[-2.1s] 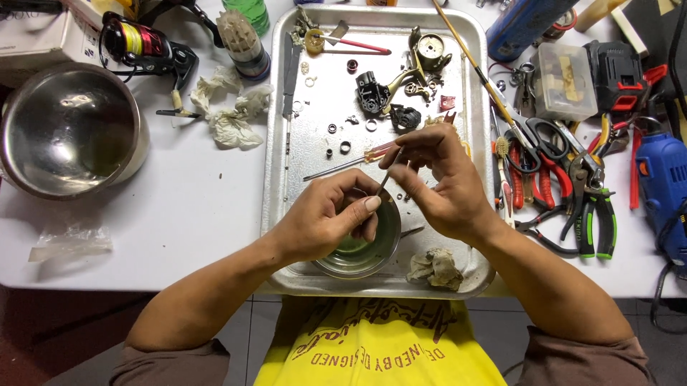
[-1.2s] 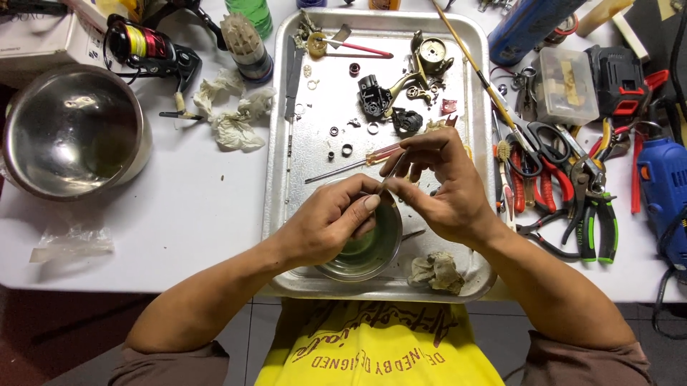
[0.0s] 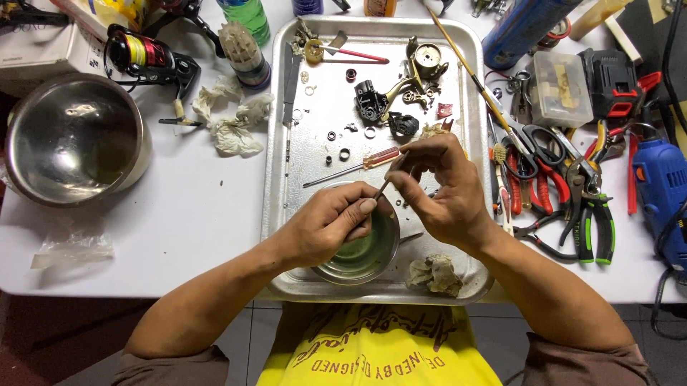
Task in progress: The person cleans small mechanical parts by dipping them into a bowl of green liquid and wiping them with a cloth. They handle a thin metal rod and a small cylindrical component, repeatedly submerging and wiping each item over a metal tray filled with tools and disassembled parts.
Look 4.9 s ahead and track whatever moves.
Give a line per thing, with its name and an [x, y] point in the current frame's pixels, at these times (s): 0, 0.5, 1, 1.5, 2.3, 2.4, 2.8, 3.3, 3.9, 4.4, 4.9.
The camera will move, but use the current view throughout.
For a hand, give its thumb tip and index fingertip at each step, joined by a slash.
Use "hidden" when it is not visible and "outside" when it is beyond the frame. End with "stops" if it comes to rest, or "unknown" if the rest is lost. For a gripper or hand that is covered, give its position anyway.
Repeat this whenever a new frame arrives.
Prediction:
thin metal rod: [391, 176] [386, 180] [390, 177] [387, 182] [387, 174] [387, 175] [384, 177] [382, 146] [378, 125] [372, 118] [376, 115]
left hand: [370, 203]/[390, 215] [376, 212]/[381, 210] [373, 211]/[389, 205] [374, 215]/[384, 212] [372, 202]/[381, 198] [373, 204]/[380, 199] [374, 207]/[376, 200] [377, 182]/[381, 176] [375, 160]/[374, 148] [371, 150]/[368, 142] [366, 143]/[375, 132]
right hand: [390, 179]/[405, 148] [383, 183]/[395, 146] [388, 181]/[400, 149] [393, 176]/[397, 151] [383, 181]/[396, 143] [380, 185]/[395, 144] [385, 177]/[393, 145] [383, 150]/[384, 110] [379, 132]/[388, 90] [366, 122]/[367, 86] [369, 120]/[370, 86]

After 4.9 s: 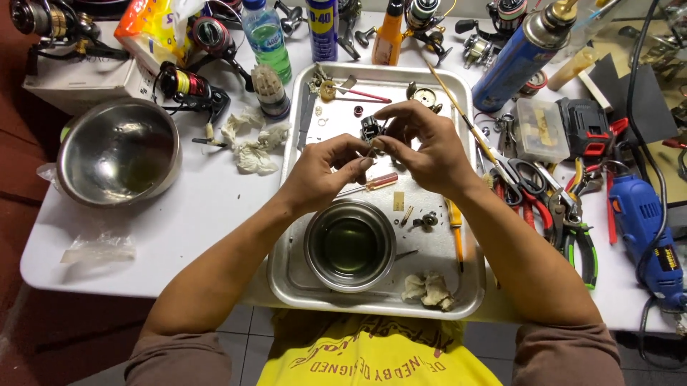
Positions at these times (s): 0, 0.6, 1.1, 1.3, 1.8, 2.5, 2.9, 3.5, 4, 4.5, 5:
right hand: [374, 143]/[375, 115] [376, 138]/[379, 117] [380, 146]/[382, 124] [385, 141]/[381, 127] [378, 147]/[382, 124] [382, 147]/[387, 129] [382, 145]/[386, 129] [376, 150]/[385, 129] [375, 150]/[383, 130] [377, 148]/[384, 130] [378, 153]/[387, 124]

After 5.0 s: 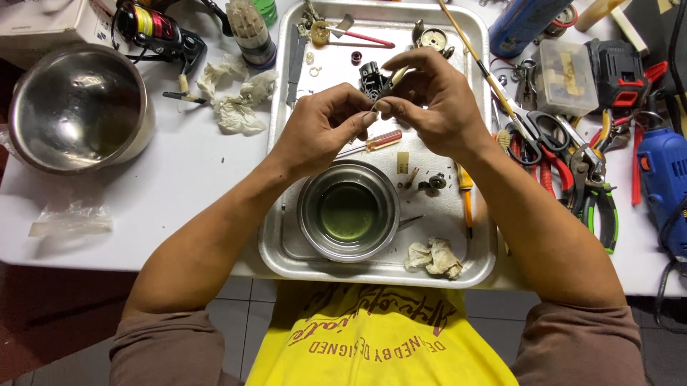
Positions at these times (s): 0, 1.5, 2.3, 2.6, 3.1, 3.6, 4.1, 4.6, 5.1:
thin metal rod: [380, 96] [380, 78] [388, 88] stops
right hand: [379, 104]/[390, 67] [384, 110]/[392, 107] [381, 107]/[393, 89] [383, 99]/[395, 70] [385, 100]/[394, 70] [380, 106]/[391, 74] [383, 102]/[390, 73] [385, 98]/[394, 74] [387, 93]/[394, 78]

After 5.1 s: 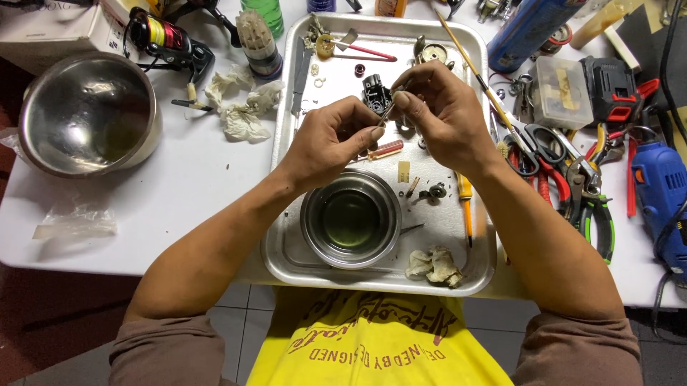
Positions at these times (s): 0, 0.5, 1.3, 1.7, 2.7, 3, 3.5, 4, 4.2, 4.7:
right hand: [391, 104]/[398, 90] [393, 103]/[402, 91] [392, 106]/[397, 97] [396, 103]/[394, 96] [385, 118]/[398, 89] [390, 106]/[400, 85] [392, 107]/[400, 88] [394, 107]/[397, 89] [389, 114]/[396, 89] [394, 112]/[395, 93]

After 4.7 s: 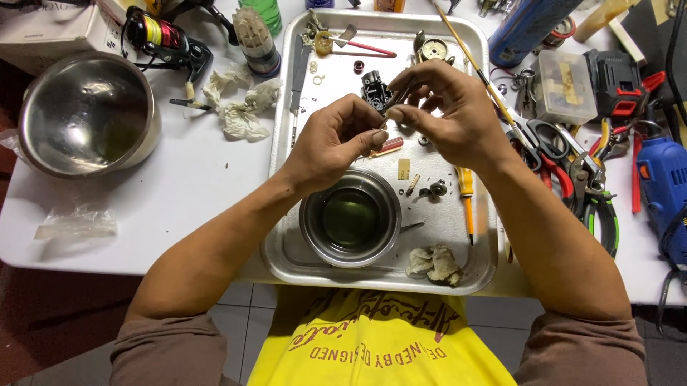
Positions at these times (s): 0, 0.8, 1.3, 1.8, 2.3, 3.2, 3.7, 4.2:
thin metal rod: [396, 105] [394, 103] [393, 102] [393, 105] [388, 86] [395, 98] [393, 105] [395, 104]
left hand: [385, 138]/[381, 127] [383, 135]/[382, 126] [383, 135]/[385, 124] [382, 134]/[386, 127] [377, 123]/[379, 117] [381, 132]/[388, 127] stops
right hand: [392, 109]/[394, 90] [391, 108]/[388, 81] [387, 113]/[388, 83] [391, 108]/[387, 82] [396, 108]/[399, 105] [389, 107]/[401, 76] [391, 104]/[403, 81] [395, 101]/[405, 86]

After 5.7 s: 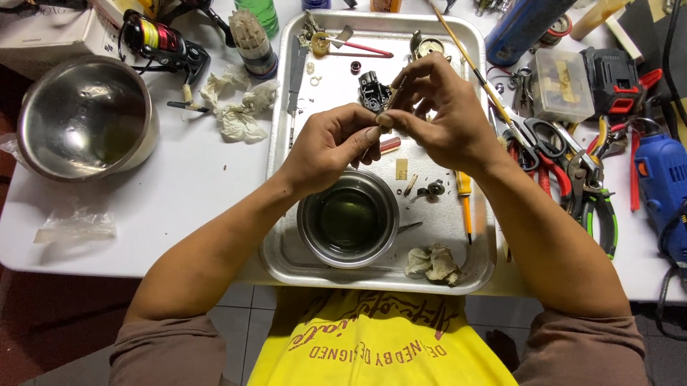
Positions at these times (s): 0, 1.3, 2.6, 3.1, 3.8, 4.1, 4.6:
right hand: [382, 115]/[400, 89] [387, 103]/[399, 89] [388, 104]/[399, 93] [391, 98]/[401, 91] [384, 113]/[400, 92] [386, 109]/[399, 91] [388, 106]/[401, 90]

